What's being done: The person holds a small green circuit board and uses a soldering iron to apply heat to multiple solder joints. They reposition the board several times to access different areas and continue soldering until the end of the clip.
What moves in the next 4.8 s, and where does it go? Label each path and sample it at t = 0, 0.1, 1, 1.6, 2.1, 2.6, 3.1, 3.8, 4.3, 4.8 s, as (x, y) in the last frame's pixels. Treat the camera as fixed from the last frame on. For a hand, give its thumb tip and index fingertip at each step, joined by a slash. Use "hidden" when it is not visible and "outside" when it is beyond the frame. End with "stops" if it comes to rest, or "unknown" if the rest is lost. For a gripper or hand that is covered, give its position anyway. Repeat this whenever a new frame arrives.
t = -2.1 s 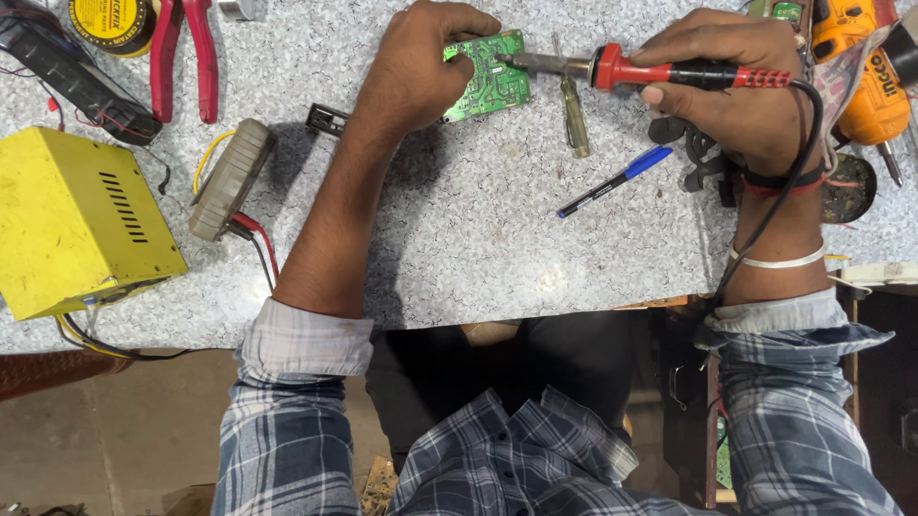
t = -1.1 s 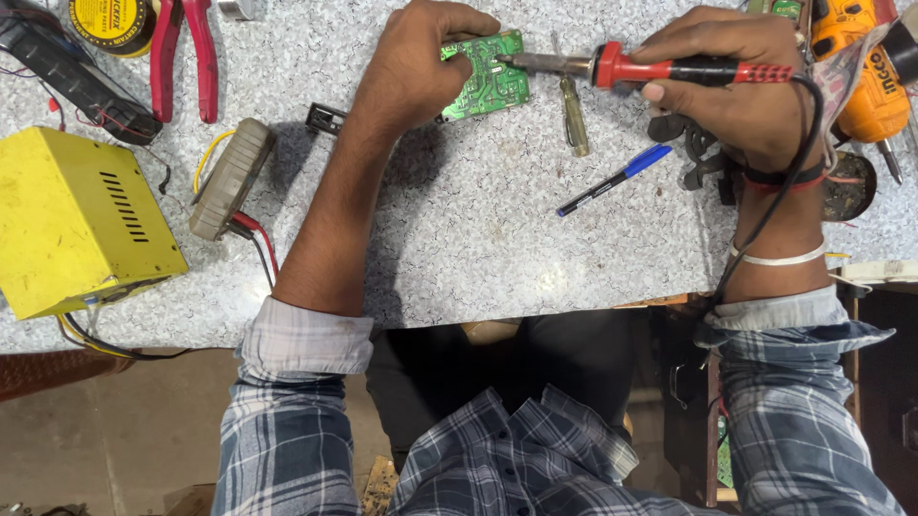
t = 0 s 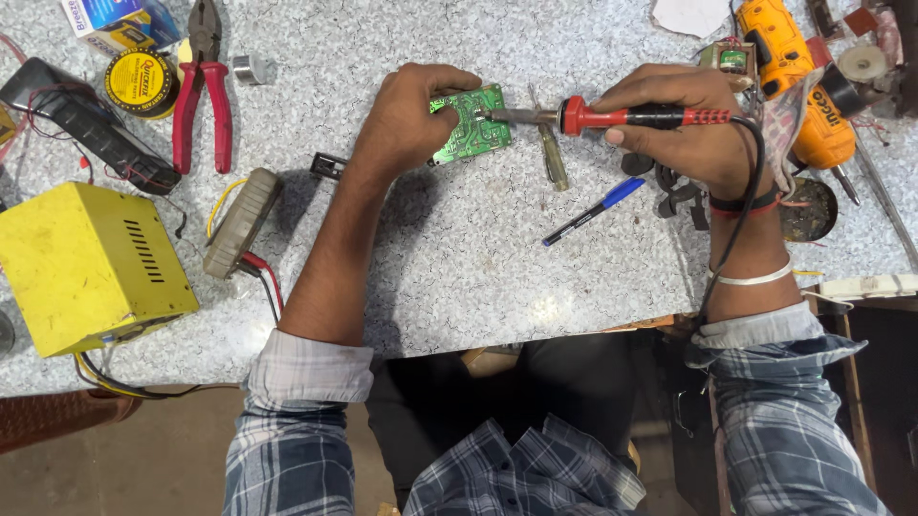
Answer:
right hand: (608, 139)/(599, 110) (607, 140)/(599, 109) (608, 139)/(608, 112) (610, 139)/(609, 112) (608, 139)/(609, 112) (614, 131)/(610, 99) (612, 131)/(608, 99) (614, 128)/(613, 95) (613, 129)/(610, 99) (607, 132)/(604, 103)

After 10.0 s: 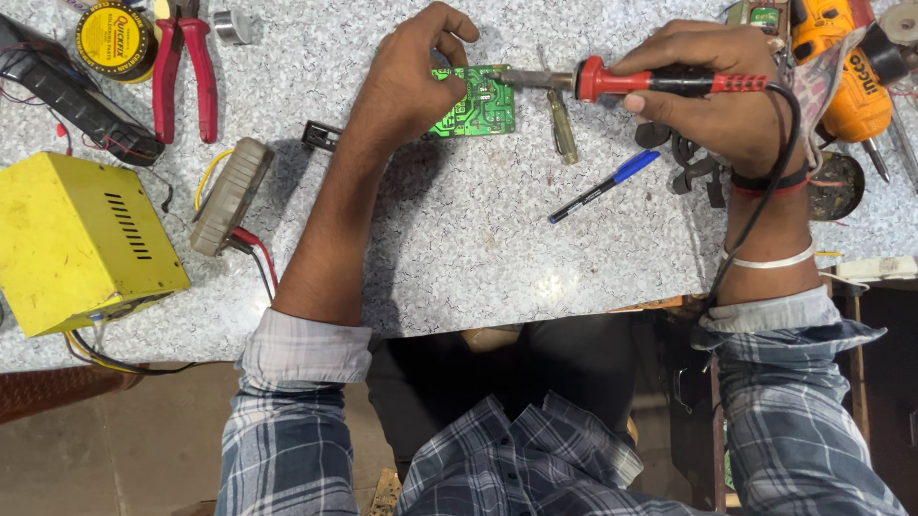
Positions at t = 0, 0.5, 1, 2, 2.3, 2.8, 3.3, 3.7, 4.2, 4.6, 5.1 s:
small green circuit board: (470, 102) (469, 95) (471, 93) (473, 91) (474, 95) (471, 97) (470, 103) (472, 127) (475, 109) (448, 67) (477, 104)
red and black soldering iron: (628, 82) (657, 36) (654, 42) (631, 73) (634, 68) (640, 57) (637, 60) stops
left hand: (456, 82)/(467, 32) (463, 50)/(473, 41) (459, 57)/(468, 54) (464, 56)/(467, 52) (467, 60)/(467, 56) (477, 55)/(463, 65) (477, 60)/(466, 69) (493, 82)/(469, 98) (479, 65)/(466, 78) (437, 26)/(425, 4) (450, 62)/(437, 61)
right hand: (619, 108)/(621, 75) (651, 58)/(654, 28) (648, 60)/(649, 32) (631, 101)/(629, 62) (632, 95)/(635, 62) (637, 83)/(641, 51) (633, 84)/(635, 54) (630, 87)/(626, 51) stops

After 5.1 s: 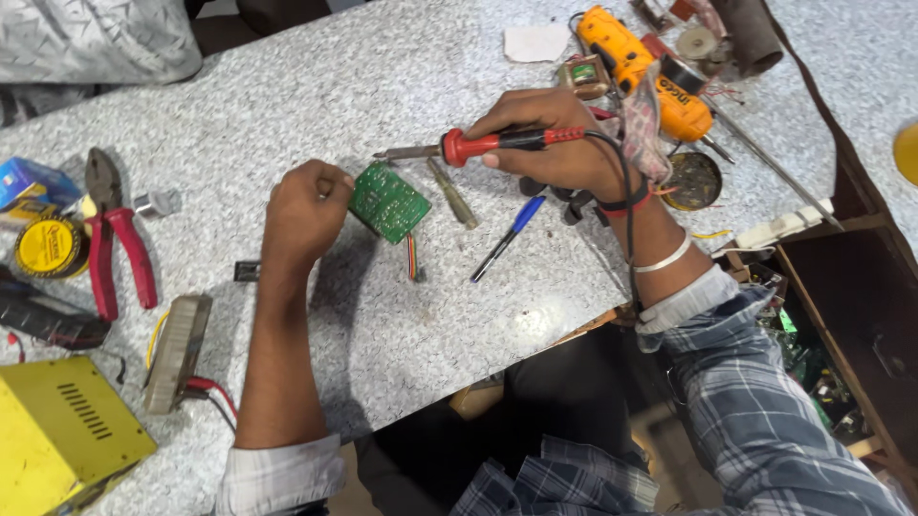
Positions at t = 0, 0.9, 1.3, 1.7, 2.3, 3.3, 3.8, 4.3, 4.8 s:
small green circuit board: (387, 202) (378, 173) (372, 177) (372, 174) (373, 174) (362, 173) (364, 174) (363, 176) (369, 185)
left hand: (351, 178)/(342, 179) (345, 168)/(339, 159) (335, 166)/(331, 167) (333, 164)/(328, 165) (335, 167)/(330, 168) (321, 157)/(324, 159) (320, 158)/(325, 160) (322, 164)/(321, 160) (359, 188)/(333, 178)

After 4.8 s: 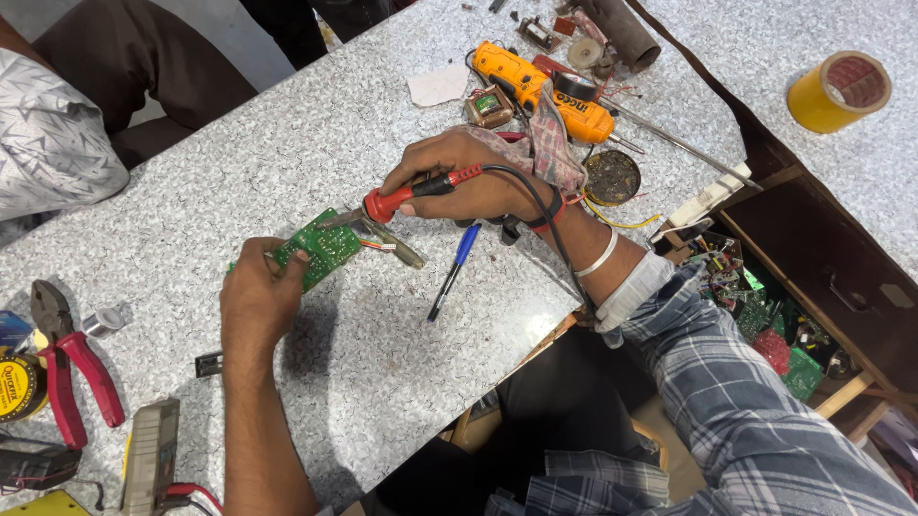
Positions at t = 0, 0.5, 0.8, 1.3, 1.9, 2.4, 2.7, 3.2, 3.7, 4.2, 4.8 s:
left hand: (305, 257)/(280, 253) (316, 259)/(290, 277) (303, 251)/(285, 265) (287, 250)/(265, 254) (307, 258)/(286, 242) (320, 268)/(296, 243) (324, 270)/(302, 251) (326, 269)/(303, 254) (324, 271)/(302, 255) stops

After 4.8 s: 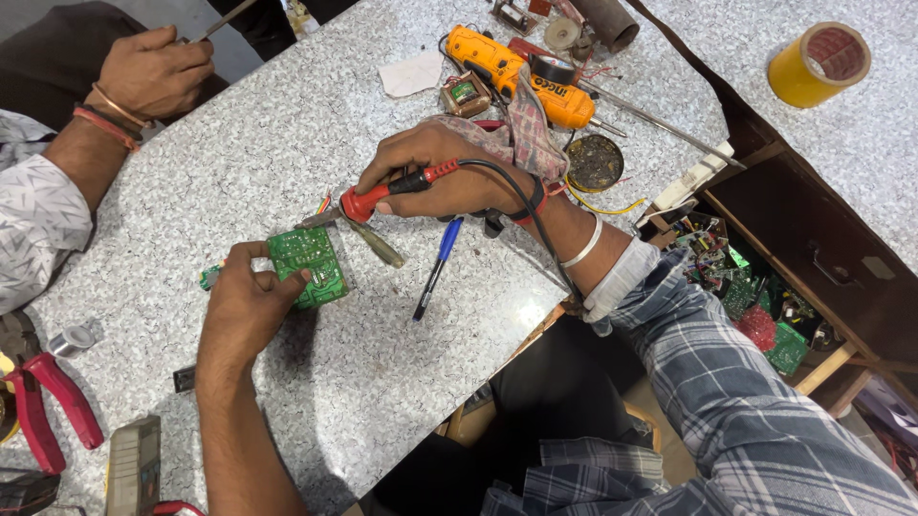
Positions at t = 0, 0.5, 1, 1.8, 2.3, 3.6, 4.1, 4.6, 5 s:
small green circuit board: (307, 267) (305, 266) (306, 267) (307, 266) (308, 267) (303, 248) (310, 253) stops
left hand: (303, 275)/(272, 254) (303, 274)/(272, 256) (303, 277)/(273, 258) (306, 276)/(274, 256) (306, 277)/(277, 258) (297, 254)/(269, 235) (310, 260)/(285, 226) stops

